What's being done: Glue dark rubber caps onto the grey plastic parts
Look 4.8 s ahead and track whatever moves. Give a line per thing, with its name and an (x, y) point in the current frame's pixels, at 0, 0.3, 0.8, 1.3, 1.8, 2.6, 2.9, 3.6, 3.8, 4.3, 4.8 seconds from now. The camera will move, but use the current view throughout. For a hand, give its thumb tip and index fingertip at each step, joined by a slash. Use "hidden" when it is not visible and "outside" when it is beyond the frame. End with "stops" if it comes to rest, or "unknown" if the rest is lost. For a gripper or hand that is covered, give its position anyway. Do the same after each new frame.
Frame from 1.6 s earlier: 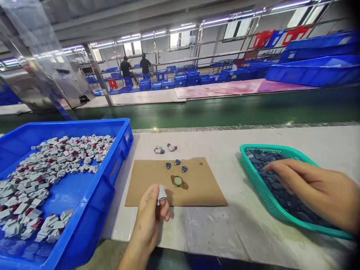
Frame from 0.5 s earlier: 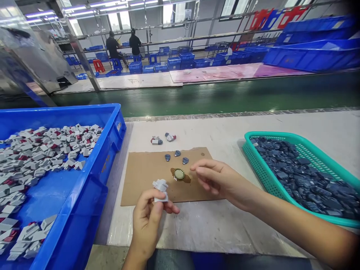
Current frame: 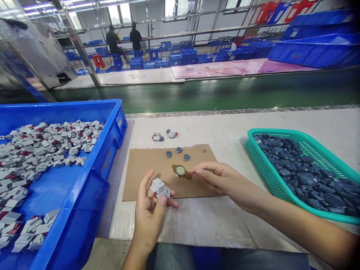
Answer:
dark rubber cap: (203, 169) (202, 168) (191, 169) (186, 166) (181, 168) (180, 169) (179, 168) (171, 182) (171, 183) (174, 186) (175, 189)
left hand: (165, 190)/(152, 173) (166, 187)/(160, 183) (164, 188)/(160, 183) (167, 190)/(163, 184) (169, 190)/(164, 185) (169, 191)/(165, 185) (170, 191)/(166, 185) (168, 190)/(164, 185) (169, 190)/(164, 185) (170, 192)/(167, 185) (172, 194)/(169, 187)
right hand: (194, 168)/(190, 175) (200, 169)/(191, 161) (189, 173)/(182, 168) (184, 167)/(180, 165) (185, 168)/(185, 171) (186, 169)/(186, 171) (184, 166)/(181, 171) (177, 184)/(171, 178) (178, 185)/(171, 180) (179, 188)/(173, 186) (179, 190)/(171, 187)

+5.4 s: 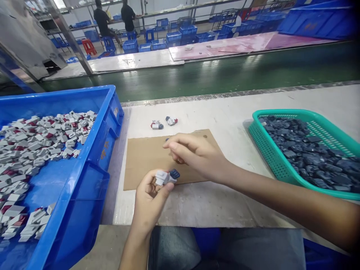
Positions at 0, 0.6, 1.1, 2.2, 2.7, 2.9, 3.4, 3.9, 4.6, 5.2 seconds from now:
grey plastic part: (164, 178) (177, 188) (184, 181) (221, 159) (219, 167) (216, 165) hidden hidden (289, 240) (274, 239)
dark rubber cap: (175, 174) (181, 184) (182, 175) (213, 161) (210, 163) (208, 162) (209, 166) (208, 166) (258, 227) (282, 243)
left hand: (172, 181)/(166, 172) (189, 195)/(178, 178) (192, 182)/(180, 174) (223, 203)/(220, 181) (222, 204)/(218, 182) (222, 203)/(215, 182) (223, 203)/(215, 181) (218, 198)/(214, 181) (270, 240)/(270, 215) (267, 246)/(268, 215)
right hand: (174, 141)/(168, 149) (190, 180)/(179, 205) (189, 186)/(176, 184) (218, 158)/(230, 163) (206, 157)/(218, 165) (205, 156)/(216, 165) (205, 160)/(215, 165) (205, 161)/(215, 165) (259, 197)/(253, 223) (297, 250)/(281, 229)

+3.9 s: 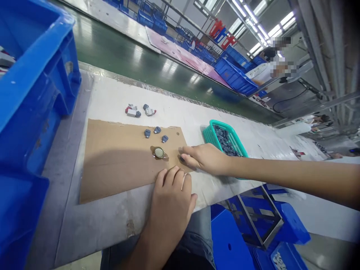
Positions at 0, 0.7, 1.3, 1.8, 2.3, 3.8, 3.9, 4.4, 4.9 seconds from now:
grey plastic part: hidden (262, 223) (254, 225) (261, 230) (245, 218) hidden hidden hidden hidden
dark rubber cap: (182, 160) (246, 218) (258, 226) (259, 238) (237, 223) hidden hidden hidden hidden
left hand: (195, 190)/(191, 175) (253, 227)/(260, 209) (241, 228)/(252, 207) (287, 265)/(283, 226) (286, 230)/(275, 198) (188, 181)/(186, 179) (188, 180)/(186, 177) (215, 171)/(207, 160) (218, 190)/(213, 167)
right hand: (182, 156)/(187, 159) (250, 194)/(232, 212) (268, 230)/(263, 218) (253, 231)/(263, 224) (241, 224)/(241, 216) (183, 160)/(181, 159) (183, 160)/(181, 159) unknown

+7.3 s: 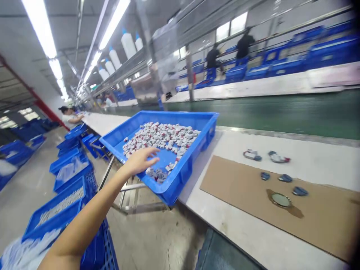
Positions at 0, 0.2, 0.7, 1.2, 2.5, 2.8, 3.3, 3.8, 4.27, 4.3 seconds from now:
grey plastic part: hidden hidden (164, 155) (258, 187) (244, 182) (247, 180) (245, 181) (248, 182) stops
dark rubber cap: hidden hidden hidden hidden (280, 201) (280, 201) (278, 194) (271, 182) (267, 184) (267, 184)
left hand: (155, 159)/(155, 155) (171, 173)/(167, 171) (169, 157)/(166, 160) (267, 192)/(268, 193) (236, 179)/(245, 170) (245, 182)/(243, 170) (252, 185)/(247, 181) (255, 188)/(253, 184) stops

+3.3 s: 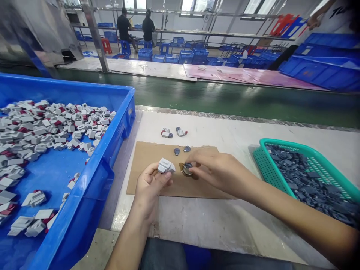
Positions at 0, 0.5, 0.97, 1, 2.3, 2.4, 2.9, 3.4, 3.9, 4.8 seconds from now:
grey plastic part: (166, 167) (170, 168) (170, 169) (170, 169) (171, 169) (167, 167) (184, 187) (200, 201) (227, 169) (219, 164)
dark rubber cap: (188, 167) (189, 166) (186, 168) (186, 168) (183, 171) (177, 168) (179, 188) (190, 202) (218, 167) (213, 163)
left hand: (172, 171)/(168, 164) (176, 175)/(173, 167) (177, 175)/(174, 168) (177, 175)/(174, 168) (176, 173)/(169, 157) (172, 171)/(166, 157) (187, 192)/(172, 181) (197, 203)/(192, 196) (200, 203)/(200, 180) (200, 204)/(201, 189)
right hand: (193, 166)/(187, 166) (194, 170)/(189, 163) (190, 172)/(185, 165) (190, 172)/(185, 165) (187, 177)/(180, 166) (191, 171)/(181, 158) (186, 174)/(176, 203) (193, 182)/(188, 200) (225, 160)/(220, 165) (214, 155)/(217, 164)

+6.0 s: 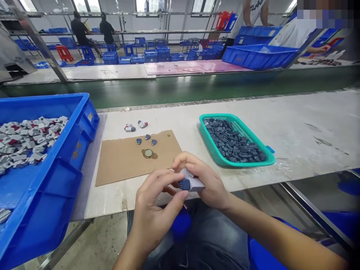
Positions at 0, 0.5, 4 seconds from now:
grey plastic part: (193, 181) (182, 186) hidden
dark rubber cap: (184, 184) (175, 176) hidden
left hand: (185, 191)/(187, 176) (180, 172)/(175, 176) (15, 203)/(14, 201)
right hand: (185, 162)/(176, 168) (184, 163)/(173, 186) unknown

